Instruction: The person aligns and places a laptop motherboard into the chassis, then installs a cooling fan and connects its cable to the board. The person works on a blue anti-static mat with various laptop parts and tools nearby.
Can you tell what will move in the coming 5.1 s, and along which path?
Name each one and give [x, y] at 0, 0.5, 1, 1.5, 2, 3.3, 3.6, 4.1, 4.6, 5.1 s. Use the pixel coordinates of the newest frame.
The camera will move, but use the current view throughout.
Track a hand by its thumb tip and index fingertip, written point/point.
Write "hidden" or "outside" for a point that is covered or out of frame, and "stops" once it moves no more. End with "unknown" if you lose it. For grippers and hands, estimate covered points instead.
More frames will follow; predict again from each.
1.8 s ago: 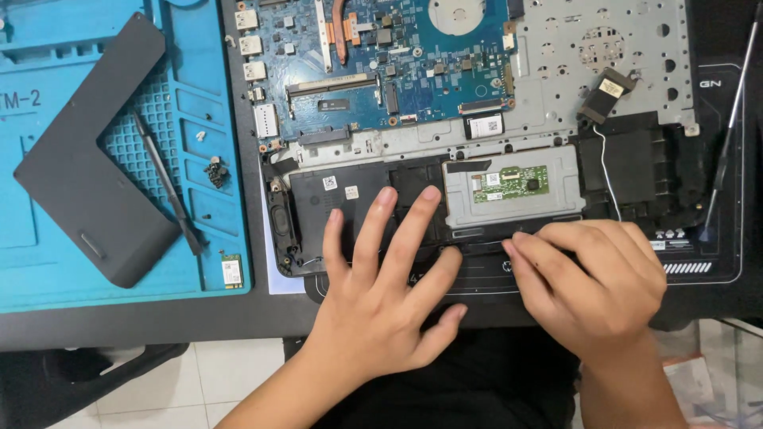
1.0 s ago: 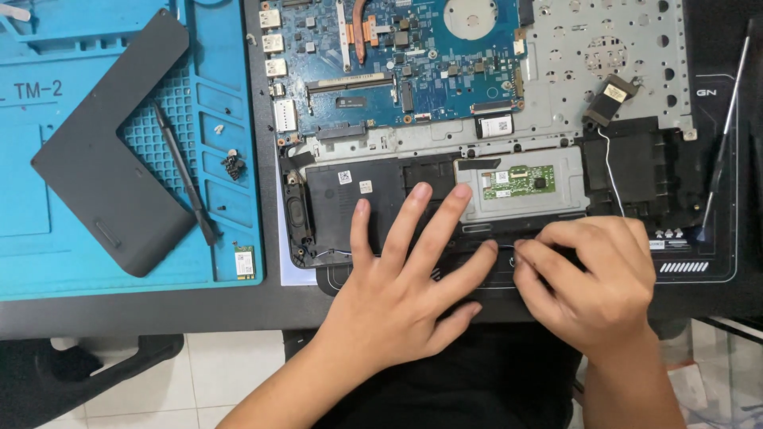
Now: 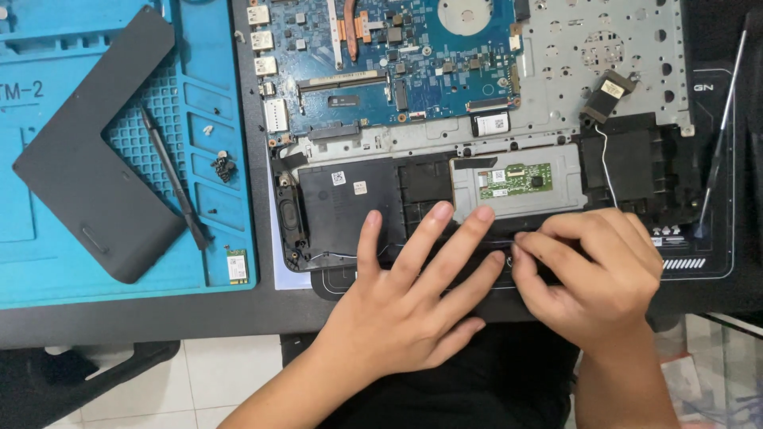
thin white and blue speaker wire: [510, 242] [498, 243] [522, 248] [493, 246] [455, 254] [448, 250] stops
left hand: [481, 321]/[490, 251] [483, 305]/[455, 249] [483, 306]/[452, 247] [440, 289]/[424, 250] [433, 286]/[424, 255] [423, 300]/[402, 249] [407, 302]/[390, 259] [383, 255]/[380, 243] [363, 272]/[365, 244] [377, 279]/[370, 264]
right hand: [522, 242]/[529, 237] [520, 255]/[511, 240] [579, 240]/[576, 232] [509, 246]/[508, 238] [467, 268]/[464, 255] [469, 259]/[457, 248] [466, 262]/[456, 253] stops

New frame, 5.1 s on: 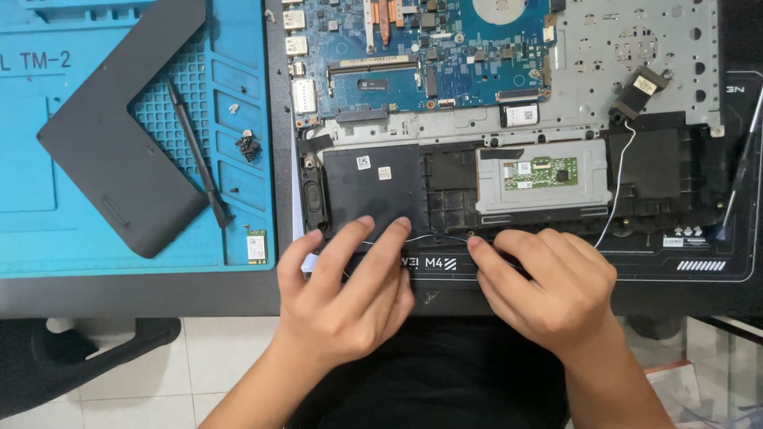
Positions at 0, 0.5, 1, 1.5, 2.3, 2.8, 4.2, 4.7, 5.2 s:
thin white and blue speaker wire: [466, 238] [465, 238] [464, 237] [464, 238] [462, 268] [462, 249] [468, 245] [457, 255] [423, 253]
left hand: [395, 265]/[389, 250] [403, 279]/[390, 241] [373, 272]/[371, 251] [332, 275]/[328, 242] [337, 263]/[350, 243] [342, 277]/[346, 242] [274, 270]/[270, 242] [281, 261]/[280, 241] [306, 267]/[308, 241]
right hand: [484, 258]/[474, 242] [482, 256]/[473, 242] [488, 254]/[472, 240] [494, 250]/[474, 236] [501, 267]/[476, 258] [497, 251]/[474, 242] [475, 242]/[476, 237] [464, 249]/[464, 243] [433, 255]/[431, 245]

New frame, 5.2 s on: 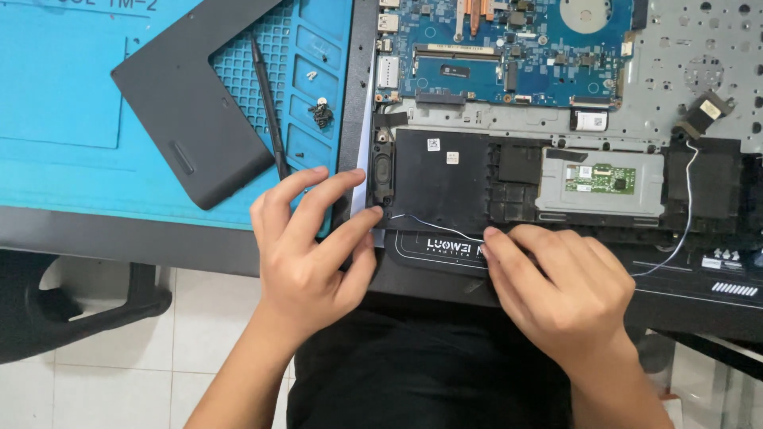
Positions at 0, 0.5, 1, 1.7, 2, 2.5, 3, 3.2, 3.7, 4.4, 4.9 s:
thin white and blue speaker wire: [482, 241] [479, 245] [467, 239] [468, 229] [495, 237] [469, 240] [487, 236] [483, 231] [492, 228] [480, 208] [490, 236]
left hand: [364, 239]/[374, 212] [373, 252]/[389, 219] [389, 268]/[411, 221] [410, 278]/[427, 220] [424, 283]/[426, 220] [425, 282]/[425, 223] [423, 277]/[425, 222] [424, 278]/[426, 223] [423, 278]/[441, 227] [437, 280]/[444, 227] [436, 280]/[443, 228]
right hand: [489, 244]/[493, 233] [483, 250]/[485, 237] [499, 258]/[476, 240] [497, 248]/[474, 230] [491, 243]/[476, 229] [493, 255]/[477, 239] [492, 251]/[465, 231] [486, 247]/[465, 231] [482, 237]/[465, 227] [488, 230]/[476, 212] [496, 260]/[486, 244]

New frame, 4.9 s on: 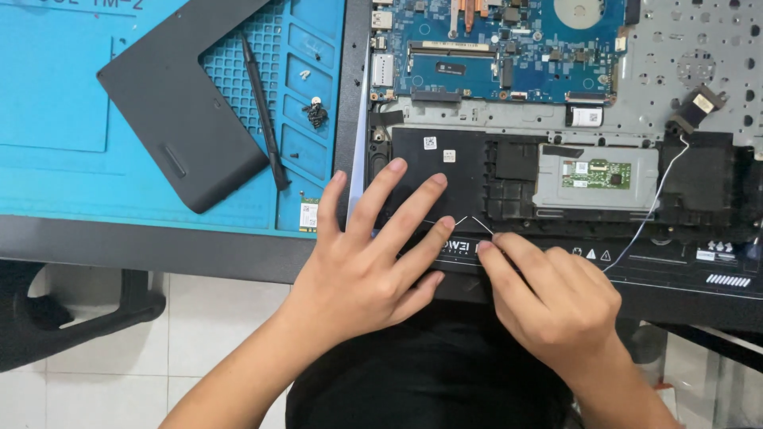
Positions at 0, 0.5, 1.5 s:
thin white and blue speaker wire: [491, 232] [520, 234] [532, 239]
left hand: [437, 277]/[443, 224] [436, 277]/[445, 220] [484, 291]/[480, 236]
right hand: [497, 256]/[487, 240] [526, 253]/[507, 233] [539, 248]/[515, 233]

